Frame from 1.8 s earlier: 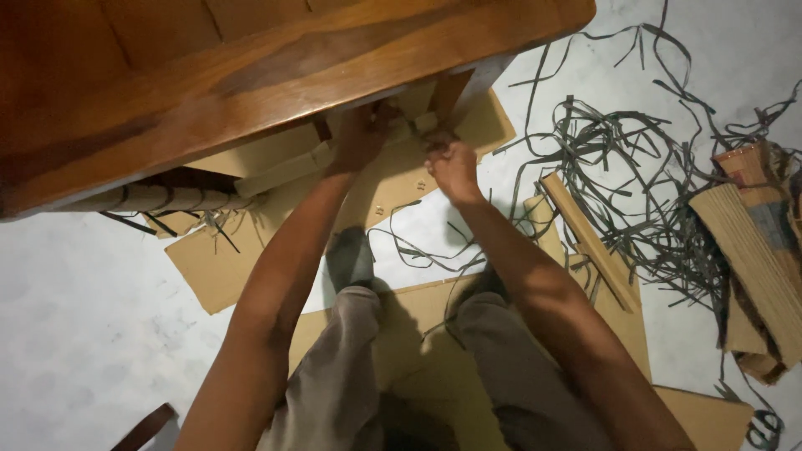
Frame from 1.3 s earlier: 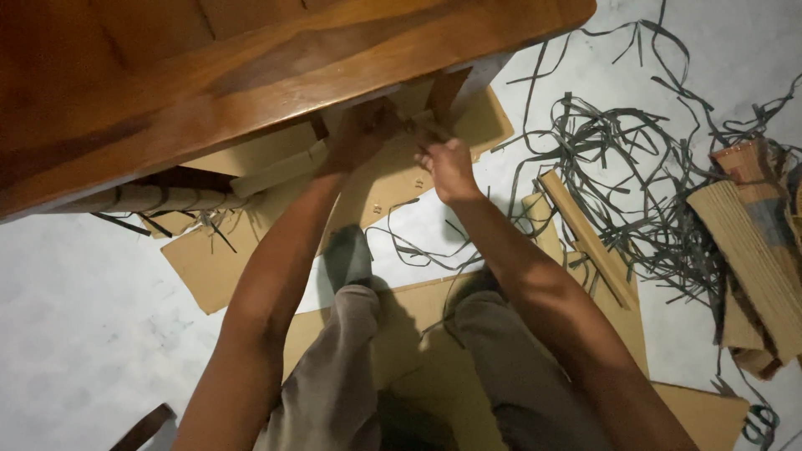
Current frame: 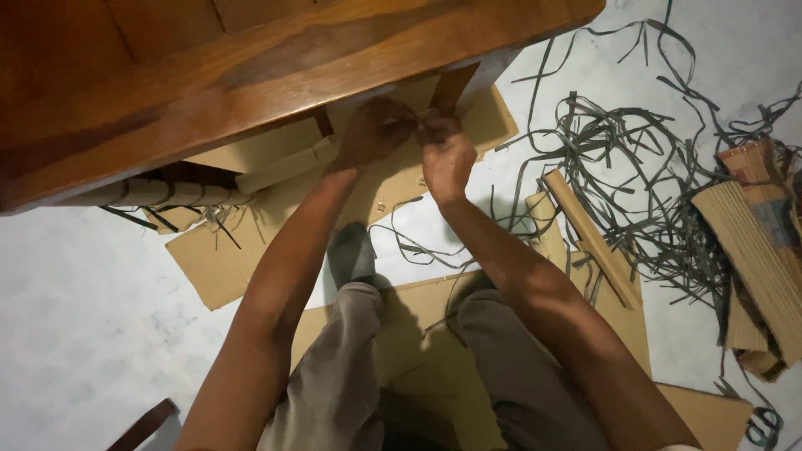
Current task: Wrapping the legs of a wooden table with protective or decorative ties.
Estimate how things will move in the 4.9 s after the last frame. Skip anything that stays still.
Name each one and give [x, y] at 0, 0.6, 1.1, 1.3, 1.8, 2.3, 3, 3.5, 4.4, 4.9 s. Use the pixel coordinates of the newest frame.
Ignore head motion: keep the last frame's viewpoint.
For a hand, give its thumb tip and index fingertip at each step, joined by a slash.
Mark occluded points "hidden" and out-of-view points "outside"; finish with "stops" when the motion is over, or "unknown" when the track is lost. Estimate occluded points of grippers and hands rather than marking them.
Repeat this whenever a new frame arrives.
black tie strip: [419, 121] [418, 119] [417, 119] [415, 119] [416, 121] [413, 125] [415, 125] [419, 107] [419, 99] [419, 99]
black tie strip: hidden hidden hidden hidden hidden hidden hidden hidden [576, 178] [466, 178]
left hand: [409, 128]/[411, 121] [410, 129]/[413, 121] [408, 126]/[410, 116] [408, 122]/[408, 114] [409, 122]/[408, 117] [401, 119]/[400, 114] [406, 116]/[404, 114] [406, 119]/[400, 109] [473, 217]/[476, 207] [463, 186]/[465, 175]
right hand: [431, 142]/[432, 123] [430, 144]/[436, 137] [430, 136]/[435, 127] [431, 141]/[431, 136] [420, 139]/[417, 133] [422, 152]/[420, 144] [423, 151]/[422, 153] [447, 170]/[444, 170] [570, 182]/[567, 180] [477, 176]/[474, 185]

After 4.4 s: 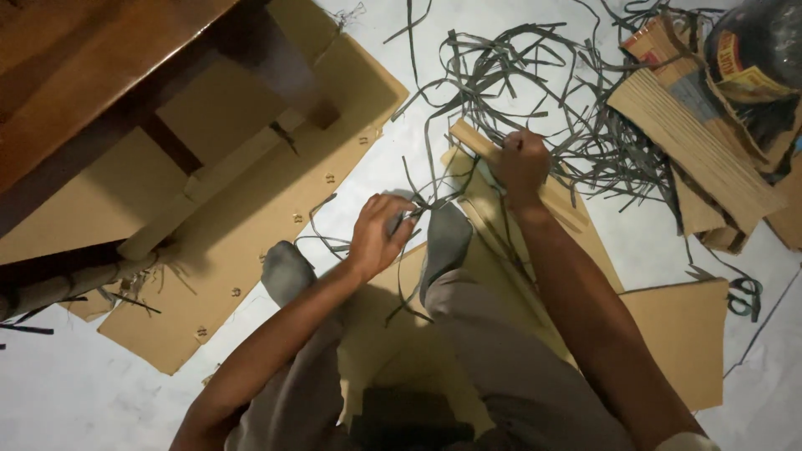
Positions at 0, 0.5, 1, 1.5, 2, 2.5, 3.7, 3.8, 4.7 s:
black tie strip: [521, 133] [396, 180] [370, 192] [337, 197] [335, 178] [314, 176] [307, 145] [306, 143] [304, 157]
left hand: [411, 221]/[412, 210] [393, 190]/[395, 176] [368, 197]/[373, 192] [235, 181]/[233, 174] [212, 173]/[207, 167] [220, 201]/[212, 193] [276, 154]/[273, 148] [272, 155]/[274, 149] [281, 151]/[278, 145]
right hand: [516, 138]/[513, 137] [405, 175]/[408, 183] [380, 204]/[376, 197] [350, 204]/[348, 203] [326, 169]/[320, 166] [319, 162]/[318, 154] [289, 107]/[293, 116] [292, 106]/[296, 115] [313, 166]/[305, 166]

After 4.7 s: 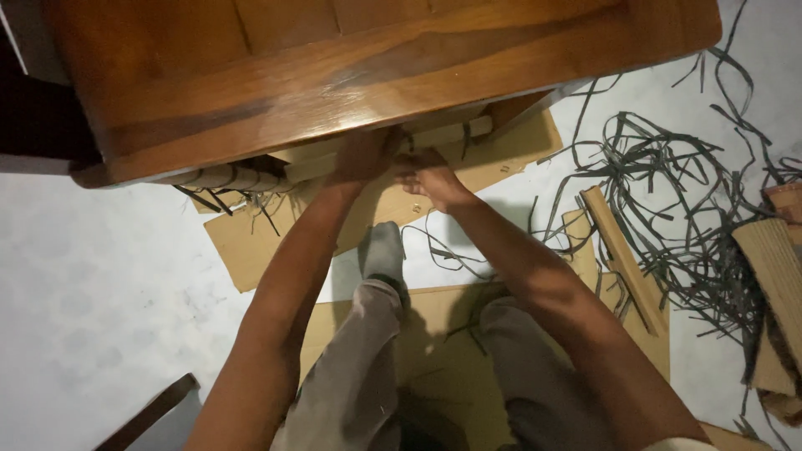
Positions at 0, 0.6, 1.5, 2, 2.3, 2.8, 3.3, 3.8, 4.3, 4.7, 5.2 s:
black tie strip: [410, 148] [413, 158] [418, 136] stops
left hand: [403, 134]/[399, 128] [408, 139]/[409, 130] [408, 142]/[410, 136] [409, 136]/[411, 133] [408, 137]/[407, 129] [405, 135]/[404, 126] [400, 127]/[397, 119] [394, 114]/[386, 107] [391, 116]/[389, 112] [397, 128]/[400, 132] [406, 138]/[401, 120]
right hand: [409, 159]/[398, 156] [418, 177]/[415, 180] [429, 151]/[425, 127] [429, 148]/[426, 125] [422, 144]/[422, 134] [424, 135]/[422, 132] [425, 138]/[422, 133] [439, 157]/[434, 157] [435, 157]/[432, 160] [419, 148]/[410, 131] [425, 143]/[418, 126]

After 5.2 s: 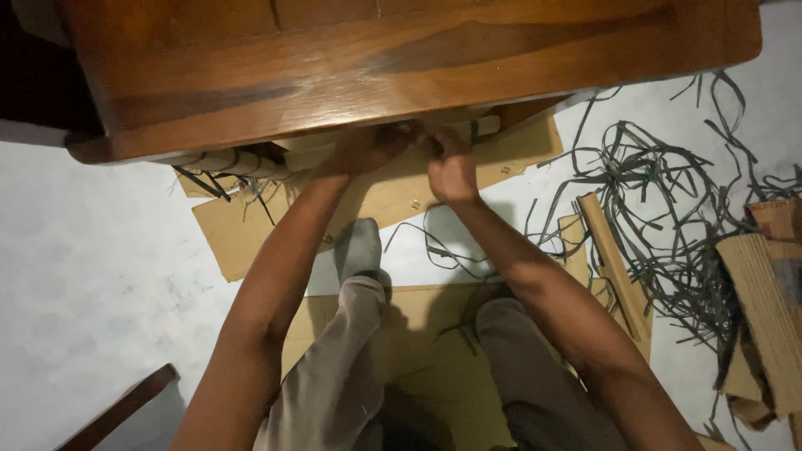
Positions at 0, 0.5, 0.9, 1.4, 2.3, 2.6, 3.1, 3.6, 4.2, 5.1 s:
black tie strip: [419, 134] [415, 134] [420, 133] [420, 133] [424, 136] [427, 135] [425, 136] [431, 140] [440, 145] [452, 130]
left hand: [411, 139]/[407, 121] [407, 142]/[408, 132] [411, 136]/[411, 126] [413, 134]/[412, 119] [409, 144]/[410, 134] [409, 144]/[411, 134] [409, 142]/[411, 137] [413, 131]/[407, 120] [409, 140]/[404, 129] [489, 256]/[496, 251]
right hand: [428, 146]/[423, 128] [423, 139]/[426, 128] [417, 143]/[418, 124] [421, 146]/[425, 131] [425, 153]/[426, 136] [422, 152]/[424, 136] [418, 151]/[422, 138] [432, 169]/[430, 173] [431, 180]/[430, 179] [597, 199]/[593, 196]

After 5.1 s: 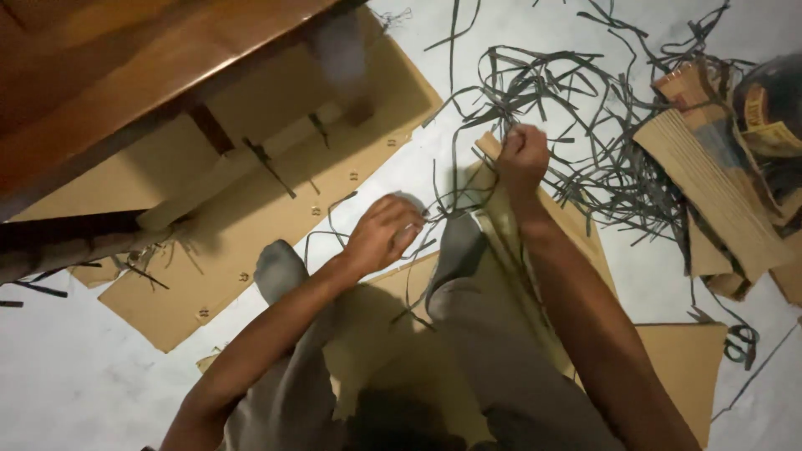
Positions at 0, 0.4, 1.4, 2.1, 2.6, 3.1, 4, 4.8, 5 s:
black tie strip: hidden [509, 100] [401, 170] [343, 194] [326, 167] [334, 167] [318, 147] [302, 112] [299, 108]
left hand: [414, 229]/[420, 222] [419, 248]/[426, 242] [393, 199]/[391, 184] [294, 186]/[289, 180] [271, 120]/[262, 112] [282, 117]/[268, 107] [290, 114]/[272, 102] [292, 127]/[289, 125] [289, 128]/[284, 113]
right hand: [517, 131]/[513, 129] [508, 110]/[506, 103] [408, 190]/[412, 187] [356, 197]/[362, 202] [337, 172]/[337, 170] [334, 160]/[334, 161] [330, 149]/[327, 161] [302, 101]/[297, 88] [290, 89]/[294, 90]

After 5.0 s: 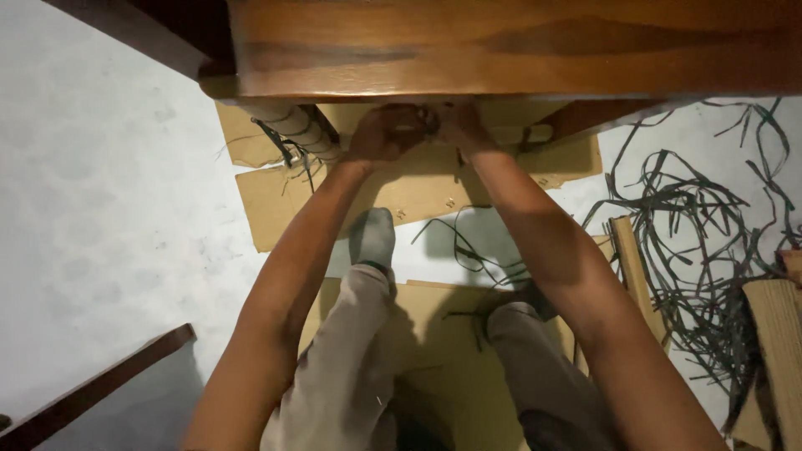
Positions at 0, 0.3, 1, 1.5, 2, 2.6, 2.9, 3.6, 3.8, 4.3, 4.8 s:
black tie strip: [430, 123] [426, 124] [423, 146] [431, 151] [430, 162] [437, 138] [436, 140] [436, 136] [439, 136] [433, 139] [431, 141]
left hand: [421, 136]/[423, 122] [416, 129]/[418, 124] [423, 133]/[418, 123] [425, 134]/[425, 122] [431, 143]/[433, 136] [432, 143]/[431, 138] [430, 144]/[432, 136] [430, 140]/[431, 124] [431, 150]/[432, 128] [420, 123]/[417, 106] [410, 110]/[404, 103]
right hand: [427, 102]/[426, 104] [446, 106]/[433, 118] [423, 161]/[416, 157] [434, 173]/[438, 165] [434, 181]/[427, 175] [448, 162]/[443, 131] [449, 138]/[455, 131] [442, 141]/[440, 142] [444, 131]/[441, 140] [448, 153]/[450, 146] [451, 167]/[447, 161]

